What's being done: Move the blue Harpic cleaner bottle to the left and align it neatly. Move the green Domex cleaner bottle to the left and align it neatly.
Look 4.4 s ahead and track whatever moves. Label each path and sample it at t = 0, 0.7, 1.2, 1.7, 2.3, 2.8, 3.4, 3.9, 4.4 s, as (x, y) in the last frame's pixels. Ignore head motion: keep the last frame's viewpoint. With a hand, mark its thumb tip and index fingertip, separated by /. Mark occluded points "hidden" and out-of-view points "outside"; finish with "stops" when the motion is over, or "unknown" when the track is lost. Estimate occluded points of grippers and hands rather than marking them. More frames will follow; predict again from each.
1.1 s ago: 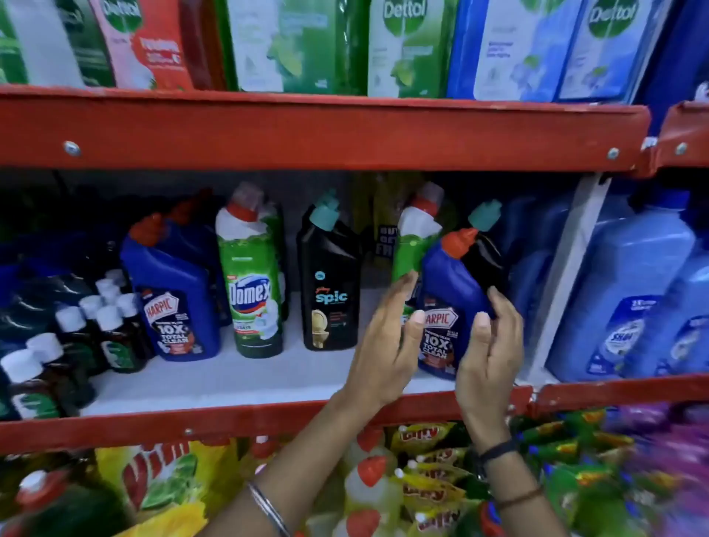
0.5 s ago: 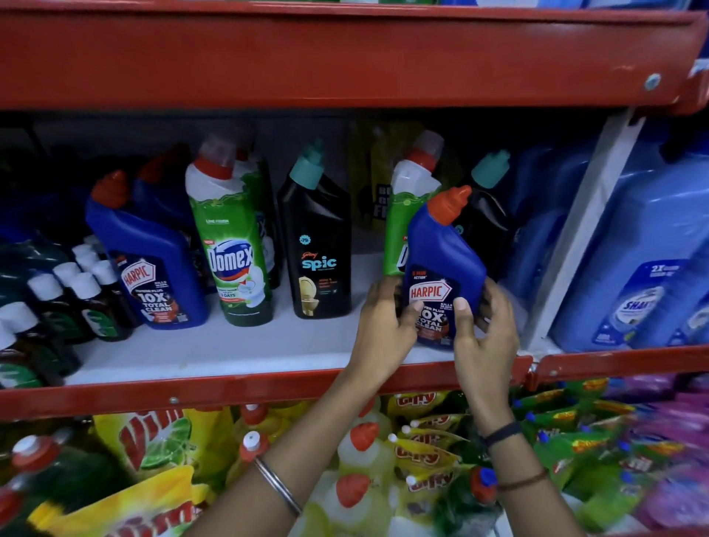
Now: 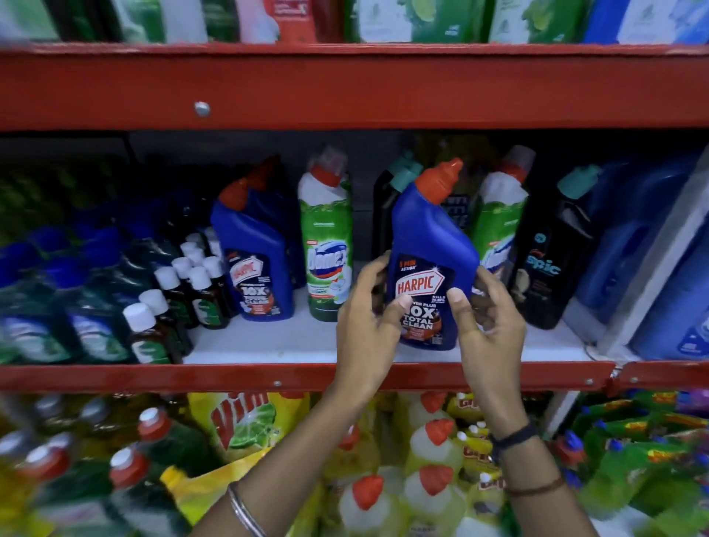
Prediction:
blue Harpic cleaner bottle: (430, 262) (239, 280) stops
green Domex cleaner bottle: (497, 225) (497, 225) (497, 225) (497, 225) (494, 232) (496, 243) (378, 249) (323, 258) (322, 259)
left hand: (402, 298)/(395, 255) (223, 316)/(199, 273) (221, 315)/(197, 271) (366, 302)/(361, 268) (470, 290)/(467, 252) (468, 295)/(465, 251) (357, 305)/(343, 259) (306, 311)/(291, 263) (340, 300)/(339, 269)
right hand: (453, 289)/(470, 261) (262, 304)/(273, 275) (262, 302)/(276, 277) (432, 281)/(431, 270) (494, 277)/(502, 255) (497, 282)/(513, 261) (381, 294)/(401, 270) (332, 295)/(352, 273) (369, 294)/(380, 276)

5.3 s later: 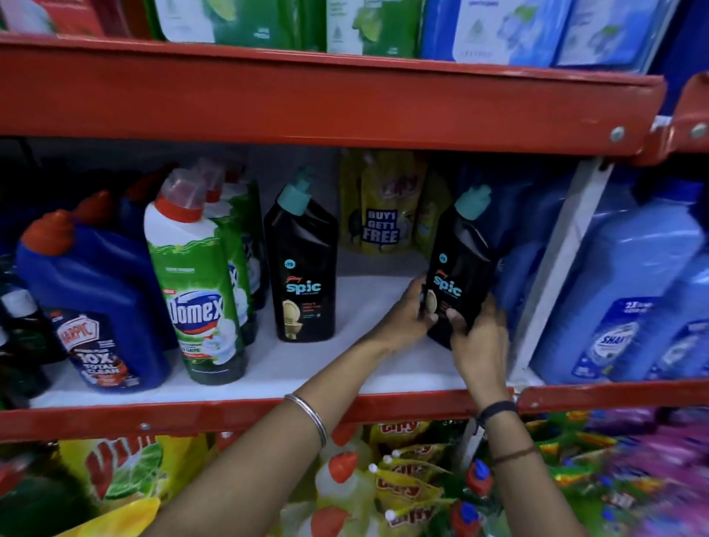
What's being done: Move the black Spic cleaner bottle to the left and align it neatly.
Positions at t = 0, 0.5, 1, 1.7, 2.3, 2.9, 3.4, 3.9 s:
green Domex cleaner bottle: (196, 285) (196, 285) (196, 285) (196, 285) (196, 285) (186, 285) (179, 287) (165, 291)
black Spic cleaner bottle: (458, 273) (412, 269) (303, 283) (296, 292) stops
left hand: (435, 310)/(429, 275) (388, 320)/(376, 272) (286, 334)/(256, 278) (276, 334)/(250, 283) (206, 341)/(207, 296) (115, 342)/(157, 290) (115, 342)/(158, 293) outside/(16, 297)
right hand: (456, 312)/(483, 291) (413, 318)/(431, 284) (318, 330)/(334, 295) (335, 315)/(326, 292) (312, 341)/(318, 310) (189, 341)/(198, 310) (185, 341)/(197, 310) (90, 354)/(148, 311)

